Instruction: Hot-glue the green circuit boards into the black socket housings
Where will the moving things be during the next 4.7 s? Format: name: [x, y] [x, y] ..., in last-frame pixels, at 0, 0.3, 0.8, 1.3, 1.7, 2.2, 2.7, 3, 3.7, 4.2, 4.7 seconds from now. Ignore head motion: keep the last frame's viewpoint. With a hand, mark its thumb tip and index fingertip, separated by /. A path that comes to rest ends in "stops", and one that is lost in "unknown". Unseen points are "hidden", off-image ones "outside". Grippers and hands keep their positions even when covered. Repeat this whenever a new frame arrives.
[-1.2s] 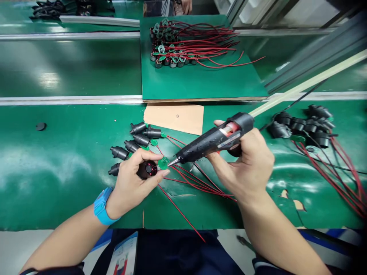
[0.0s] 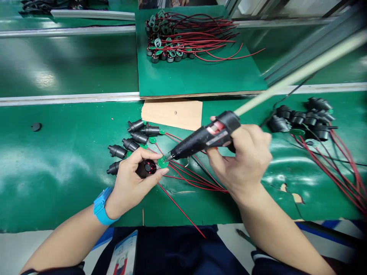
black hot glue gun: [211, 135] [211, 128] [202, 115] stops
black socket with green board and wires: [147, 168] [150, 173] [148, 171] [162, 165] [166, 166] [160, 163] [159, 166] [163, 168] [90, 163] [93, 163] [95, 163]
black socket with green board and wires: [114, 169] [114, 169] [114, 169] [114, 169] [114, 169] [114, 169] [114, 169] [114, 169] [114, 169] [120, 166] [136, 160]
left hand: [165, 169]/[159, 160] [169, 173]/[162, 164] [165, 172]/[161, 161] [167, 173]/[170, 156] [168, 175]/[175, 155] [164, 164]/[170, 154] [162, 167]/[168, 153] [167, 175]/[168, 151] [101, 165]/[105, 161] [123, 172]/[115, 164] [149, 167]/[148, 148]
right hand: [207, 139]/[212, 126] [220, 131]/[222, 111] [191, 153]/[188, 135] [182, 162]/[178, 163] [192, 169]/[177, 166] [180, 168]/[171, 162] [173, 176]/[170, 166] [174, 180]/[163, 165] [177, 195]/[169, 183] [193, 159]/[189, 152] [209, 123]/[211, 122]

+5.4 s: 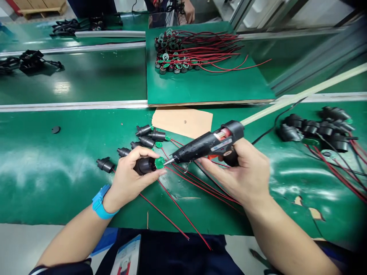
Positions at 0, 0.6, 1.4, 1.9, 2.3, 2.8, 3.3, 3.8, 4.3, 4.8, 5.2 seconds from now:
black hot glue gun: [213, 143] [213, 146] [207, 125] [203, 120] stops
black socket with green board and wires: [146, 164] [145, 165] [146, 164] [157, 166] [167, 168] [165, 167] [161, 166] [160, 170] [165, 173] [117, 164] [117, 162]
black socket with green board and wires: [124, 153] [124, 153] [124, 153] [124, 153] [124, 153] [124, 153] [124, 153] [124, 153] [124, 153] [124, 153] [131, 160]
left hand: [164, 171]/[156, 158] [165, 170]/[156, 158] [162, 168]/[155, 150] [168, 174]/[166, 147] [171, 175]/[170, 160] [171, 173]/[173, 166] [164, 167]/[170, 167] [162, 171]/[169, 172] [166, 173]/[172, 178] [125, 168]/[121, 156] [132, 163]/[131, 156]
right hand: [199, 155]/[214, 151] [209, 153]/[209, 148] [207, 139]/[214, 126] [176, 167]/[175, 167] [184, 164]/[184, 165] [184, 175]/[173, 168] [179, 179]/[170, 169] [176, 183]/[176, 172] [180, 182]/[178, 185] [196, 162]/[194, 159] [209, 130]/[213, 124]

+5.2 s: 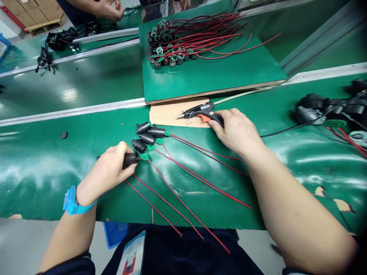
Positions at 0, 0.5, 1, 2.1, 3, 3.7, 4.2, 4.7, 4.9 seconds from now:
black hot glue gun: [204, 112] [220, 114] [213, 136] [212, 114] [202, 113] stops
black socket with green board and wires: [131, 159] [143, 159] [139, 160] [145, 164] [161, 159] [159, 159] [158, 162] [149, 165] [124, 159]
left hand: [133, 161]/[131, 155] [160, 163]/[156, 150] [160, 163]/[155, 151] [160, 166]/[157, 156] [169, 172]/[169, 153] [166, 162]/[172, 156] [164, 166]/[170, 158] [153, 171]/[155, 158] [129, 163]/[128, 153]
right hand: [210, 122]/[214, 115] [206, 138]/[216, 124] [203, 147]/[205, 143] [208, 126]/[217, 117] [187, 159]/[175, 157] [179, 169]/[164, 164] [173, 170]/[169, 163] [189, 161]/[190, 143] [204, 142]/[207, 130]

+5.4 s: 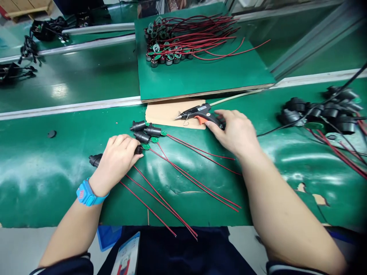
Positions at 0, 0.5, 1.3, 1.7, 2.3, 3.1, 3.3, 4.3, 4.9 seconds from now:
black hot glue gun: [202, 113] [202, 118] [194, 138] [189, 150] [205, 112] [205, 112] [205, 112] [205, 112] [208, 113]
black socket with green board and wires: [138, 149] [136, 156] [138, 164] [139, 163] [149, 165] [154, 169] [153, 168] hidden [142, 148]
left hand: [141, 155]/[139, 147] [148, 156]/[142, 146] [154, 162]/[145, 155] [153, 161]/[145, 154] [159, 169]/[159, 144] [159, 177]/[158, 139] [156, 170]/[159, 139] [135, 156]/[144, 150] [140, 140]/[144, 134]
right hand: [208, 122]/[214, 113] [194, 140]/[207, 125] [195, 146]/[195, 137] [191, 151]/[191, 137] [181, 154]/[179, 143] [174, 174]/[161, 170] [170, 178]/[160, 170] [202, 150]/[213, 126] [213, 123]/[220, 112]

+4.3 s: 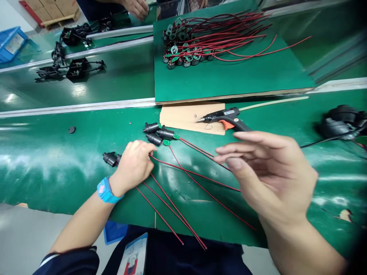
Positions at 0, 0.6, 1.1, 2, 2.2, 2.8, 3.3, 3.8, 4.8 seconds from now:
black hot glue gun: [227, 117] [226, 117] [229, 116] [224, 141] [225, 142] [230, 117] [221, 116] stops
black socket with green board and wires: [154, 138] [156, 139] [157, 148] [155, 163] [155, 163] [155, 163] [163, 167] [170, 169] [171, 168]
left hand: [146, 157]/[156, 152] [152, 142]/[156, 136] [159, 152]/[160, 144] [174, 167]/[163, 156] [174, 166]/[162, 156] [171, 167]/[162, 156] [178, 170]/[174, 150] [185, 174]/[182, 167] [176, 168]/[181, 173]
right hand: [220, 158]/[236, 134] [231, 129]/[241, 117] [232, 134]/[237, 121] [218, 152]/[224, 149] [219, 151]/[224, 149] [217, 136]/[229, 125] [186, 169]/[184, 167] [191, 167]/[189, 165] [191, 181]/[176, 177]

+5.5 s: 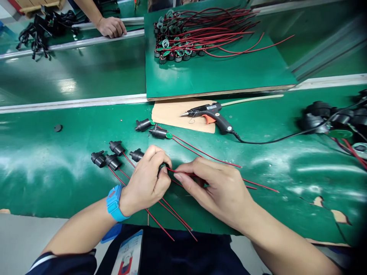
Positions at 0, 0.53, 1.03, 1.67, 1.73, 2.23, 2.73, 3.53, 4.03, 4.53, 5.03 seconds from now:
black hot glue gun: [209, 112] [209, 112] [215, 112] [227, 136] [225, 136] [218, 135] [218, 122] [222, 112] stops
black socket with green board and wires: [163, 168] [147, 155] hidden hidden hidden hidden hidden [142, 148] stops
black socket with green board and wires: [158, 132] [158, 132] [159, 142] [149, 156] [149, 156] [149, 156] [148, 156] [164, 154] [166, 160] stops
left hand: [163, 169]/[171, 171] [157, 152]/[153, 144] [158, 144]/[160, 137] [166, 159]/[160, 147] [166, 159]/[160, 146] [169, 159]/[162, 145] [167, 158]/[161, 146] [169, 163]/[172, 144] [174, 167]/[177, 150] [173, 163]/[169, 155] [173, 164]/[175, 158]
right hand: [179, 174]/[176, 175] [211, 138]/[210, 133] [220, 126]/[224, 121] [206, 146]/[219, 134] [207, 146]/[218, 137] [210, 145]/[215, 140] [213, 134]/[228, 121] [181, 157]/[181, 155] [185, 157]/[180, 154] [185, 162]/[172, 159] [187, 166]/[175, 162]

